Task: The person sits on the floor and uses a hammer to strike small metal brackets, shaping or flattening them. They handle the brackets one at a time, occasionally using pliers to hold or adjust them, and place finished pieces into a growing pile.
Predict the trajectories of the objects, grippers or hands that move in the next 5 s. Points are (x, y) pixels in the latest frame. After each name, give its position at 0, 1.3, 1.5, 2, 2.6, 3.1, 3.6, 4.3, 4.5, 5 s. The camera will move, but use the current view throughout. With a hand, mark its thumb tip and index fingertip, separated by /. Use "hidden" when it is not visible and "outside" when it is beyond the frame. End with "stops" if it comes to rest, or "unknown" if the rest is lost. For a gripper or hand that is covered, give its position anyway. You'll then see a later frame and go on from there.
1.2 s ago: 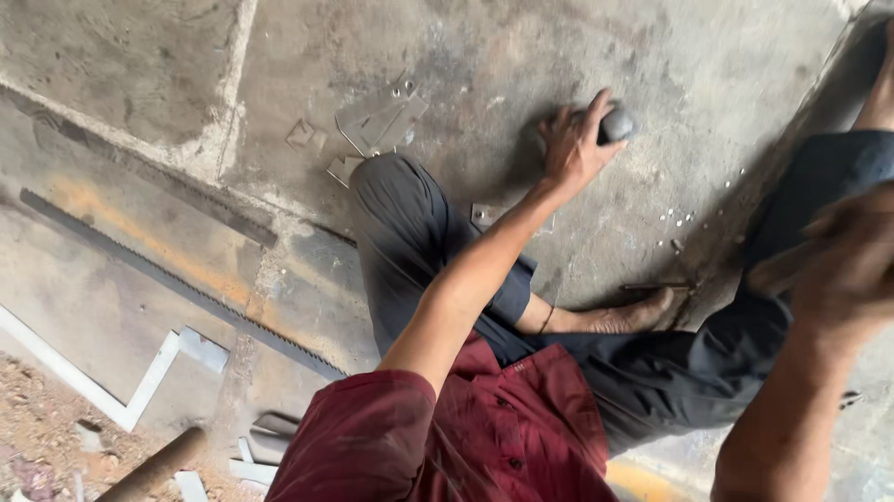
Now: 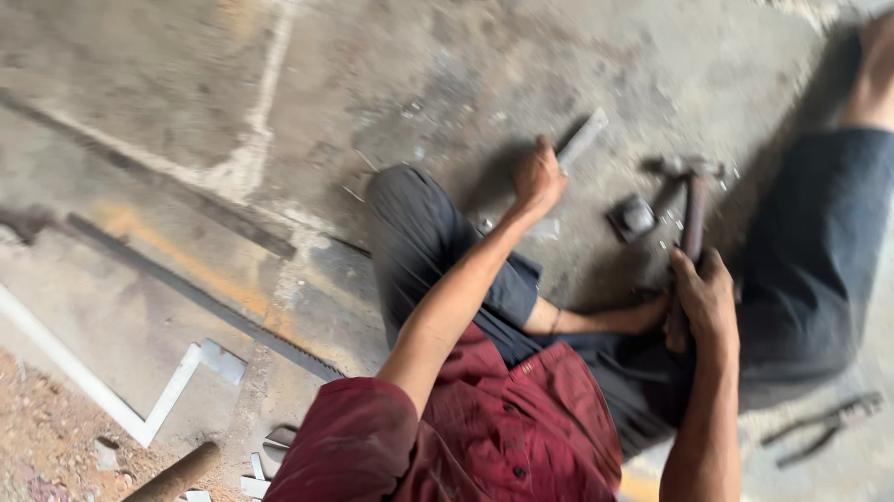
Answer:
ball-peen hammer with wooden handle: (693, 223) (704, 226) (651, 214) (646, 143) (618, 146) (705, 139) (621, 138) (618, 280) (710, 288) (755, 268)
dark metal block with rounded top: (631, 218) (631, 218) (631, 218) (631, 218) (631, 218) (631, 218) (631, 218) (631, 218) (631, 218) (650, 234)
flat metal strip with hole: (581, 139) (547, 143) (560, 139) (548, 153) (549, 153) (552, 148) (547, 146) (576, 157) stops
left hand: (561, 172)/(548, 143) (552, 142)/(556, 97) (549, 160)/(547, 100) (532, 170)/(498, 108) (535, 170)/(505, 110) (535, 167)/(505, 112) (532, 167)/(506, 124) (564, 196)/(550, 175) (611, 233)/(624, 223) (654, 249)/(666, 215)
right hand: (676, 251)/(685, 260) (678, 273)/(697, 262) (636, 261)/(664, 234) (608, 193)/(634, 165) (610, 196)/(626, 162) (638, 203)/(678, 177) (610, 201)/(630, 171) (619, 331)/(637, 303) (656, 339)/(699, 318) (703, 297)/(740, 284)

